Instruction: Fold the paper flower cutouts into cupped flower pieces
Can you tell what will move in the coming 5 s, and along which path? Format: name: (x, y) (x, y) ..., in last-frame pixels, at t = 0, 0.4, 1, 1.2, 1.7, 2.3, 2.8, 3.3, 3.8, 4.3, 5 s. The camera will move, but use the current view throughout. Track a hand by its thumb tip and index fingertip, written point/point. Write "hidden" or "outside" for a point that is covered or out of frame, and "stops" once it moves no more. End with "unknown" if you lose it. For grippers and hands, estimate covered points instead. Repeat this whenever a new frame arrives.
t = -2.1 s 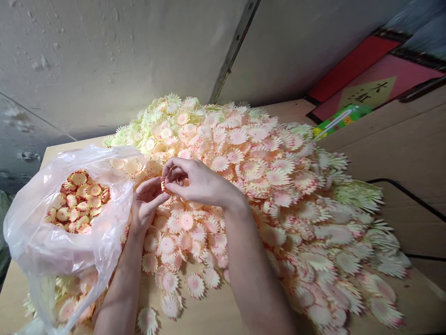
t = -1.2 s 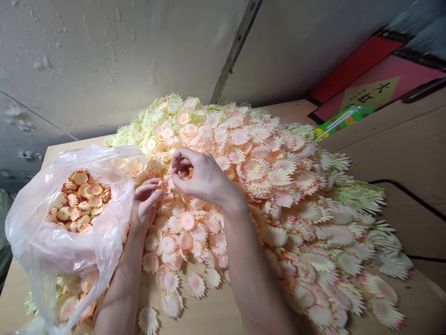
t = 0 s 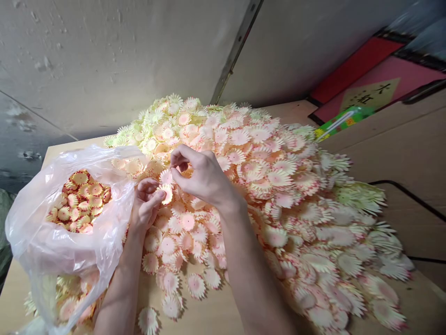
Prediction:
stack of pink paper flower cutouts: (165, 194) (165, 196) (163, 185) (162, 184) (163, 187) (162, 176) (169, 190) (164, 187) (159, 190) (159, 186) (159, 185)
left hand: (165, 193)/(155, 184) (164, 195)/(160, 185) (158, 189)/(157, 185) (155, 188)/(157, 185) (159, 189)/(158, 186) (154, 185)/(158, 186) (165, 191)/(162, 191) (160, 190)/(156, 193) (160, 192)/(158, 194) (156, 191)/(154, 188) (156, 191)/(156, 186)
right hand: (175, 169)/(172, 168) (187, 155)/(188, 153) (168, 183)/(158, 179) (168, 182)/(163, 179) (160, 181)/(160, 180) (160, 173)/(163, 169) (157, 174)/(164, 184) (155, 158)/(166, 174) (195, 133)/(191, 149) (160, 183)/(152, 173) (160, 186)/(156, 179)

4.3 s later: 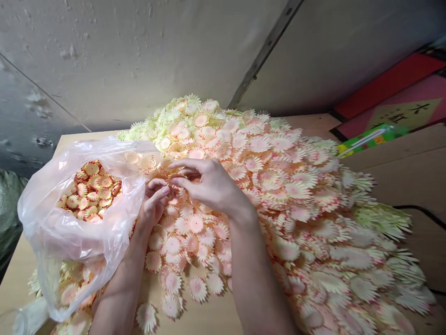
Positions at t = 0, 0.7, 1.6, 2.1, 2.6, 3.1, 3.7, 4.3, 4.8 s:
stack of pink paper flower cutouts: (171, 183) (171, 183) (171, 183) (170, 184) (175, 186) (175, 185) (178, 175) (172, 181) (172, 183)
right hand: (173, 180)/(165, 170) (172, 183)/(169, 176) (170, 179)/(169, 180) (169, 175)/(171, 181) (170, 167)/(174, 175) (205, 145)/(199, 147) (176, 172)/(176, 165) (169, 179)/(171, 173) (165, 177)/(173, 174)

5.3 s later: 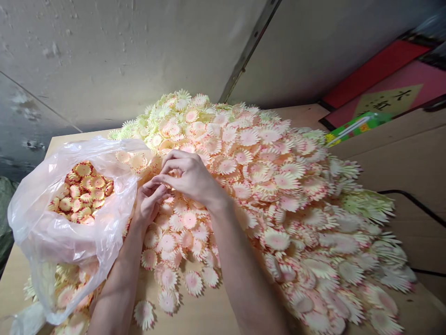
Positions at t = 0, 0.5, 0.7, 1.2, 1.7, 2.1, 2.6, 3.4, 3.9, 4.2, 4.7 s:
left hand: (165, 186)/(166, 186) (163, 188)/(167, 192) (171, 192)/(167, 193) (169, 189)/(169, 188) (169, 191)/(168, 186) (160, 183)/(163, 183) (161, 184)/(162, 181) (159, 186)/(155, 187) (158, 181)/(160, 182) (160, 183)/(158, 179) (160, 183)/(156, 181)
right hand: (154, 176)/(162, 182) (153, 178)/(160, 185) (153, 178)/(159, 184) (181, 144)/(186, 134) (165, 178)/(160, 173) (165, 178)/(167, 169) (158, 176)/(163, 175) (181, 150)/(192, 154) (170, 172)/(168, 166) (165, 178)/(168, 176) (160, 186)/(172, 177)

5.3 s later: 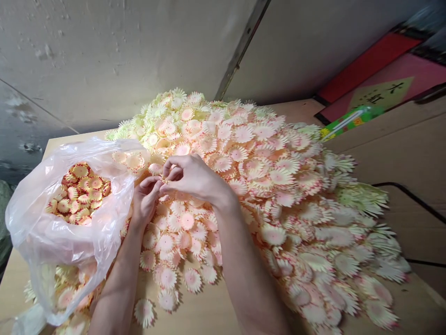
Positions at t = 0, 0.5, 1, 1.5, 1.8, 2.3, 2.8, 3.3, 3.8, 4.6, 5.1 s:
stack of pink paper flower cutouts: (160, 181) (160, 181) (160, 181) (158, 180) (159, 180) (160, 178) (153, 185) (156, 182) (156, 181) (161, 187) (167, 189)
left hand: (161, 182)/(160, 179) (160, 183)/(158, 186) (159, 183)/(157, 186) (158, 181)/(155, 184) (159, 181)/(156, 184) (157, 181)/(153, 183) (155, 188)/(156, 189) (158, 186)/(158, 182) (150, 180)/(159, 179) (159, 189)/(163, 188) (167, 197)/(169, 195)
right hand: (162, 188)/(166, 180) (162, 186)/(167, 176) (158, 192)/(166, 179) (164, 181)/(163, 175) (165, 178)/(165, 174) (171, 169)/(177, 164) (182, 154)/(182, 152) (156, 184)/(160, 178) (160, 175)/(166, 164) (151, 190)/(167, 175) (158, 195)/(173, 174)

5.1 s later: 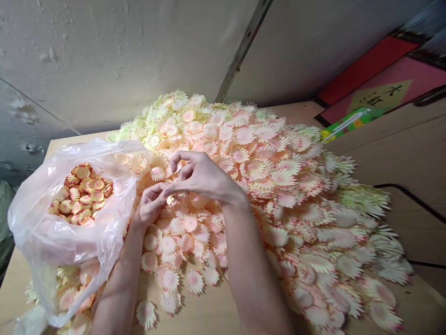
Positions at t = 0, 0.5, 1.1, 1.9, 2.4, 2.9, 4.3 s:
stack of pink paper flower cutouts: (169, 190) (165, 195) (161, 186) (164, 186) (164, 183) (169, 181) (155, 185)
left hand: (169, 197)/(171, 195) (161, 200)/(160, 205) (155, 185)/(161, 186) (159, 184)/(162, 182) (163, 185)/(156, 179) (157, 184)/(156, 178) (152, 183)/(152, 187)
right hand: (160, 195)/(175, 175) (184, 155)/(203, 154) (162, 186)/(168, 183) (174, 187)/(169, 189) (166, 187)/(160, 174) (165, 178)/(171, 173) (177, 167)/(193, 159)

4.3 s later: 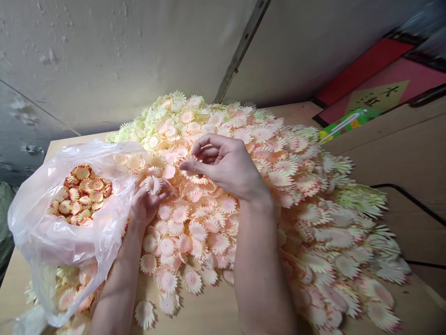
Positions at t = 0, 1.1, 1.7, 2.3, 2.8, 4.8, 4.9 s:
stack of pink paper flower cutouts: (153, 185) (159, 191) (158, 196) (161, 190) (158, 194) hidden hidden
red-edged paper flower stack: hidden hidden hidden hidden hidden (111, 192) (133, 185)
left hand: (150, 184)/(151, 188) (163, 191)/(164, 187) (154, 183)/(158, 183) (161, 187)/(163, 183) (161, 191)/(163, 187) unknown
right hand: (174, 168)/(190, 160) (144, 183)/(165, 173) (162, 173)/(168, 167) (150, 180)/(168, 169) (147, 185)/(162, 175) (122, 191)/(117, 188) (143, 186)/(140, 181)

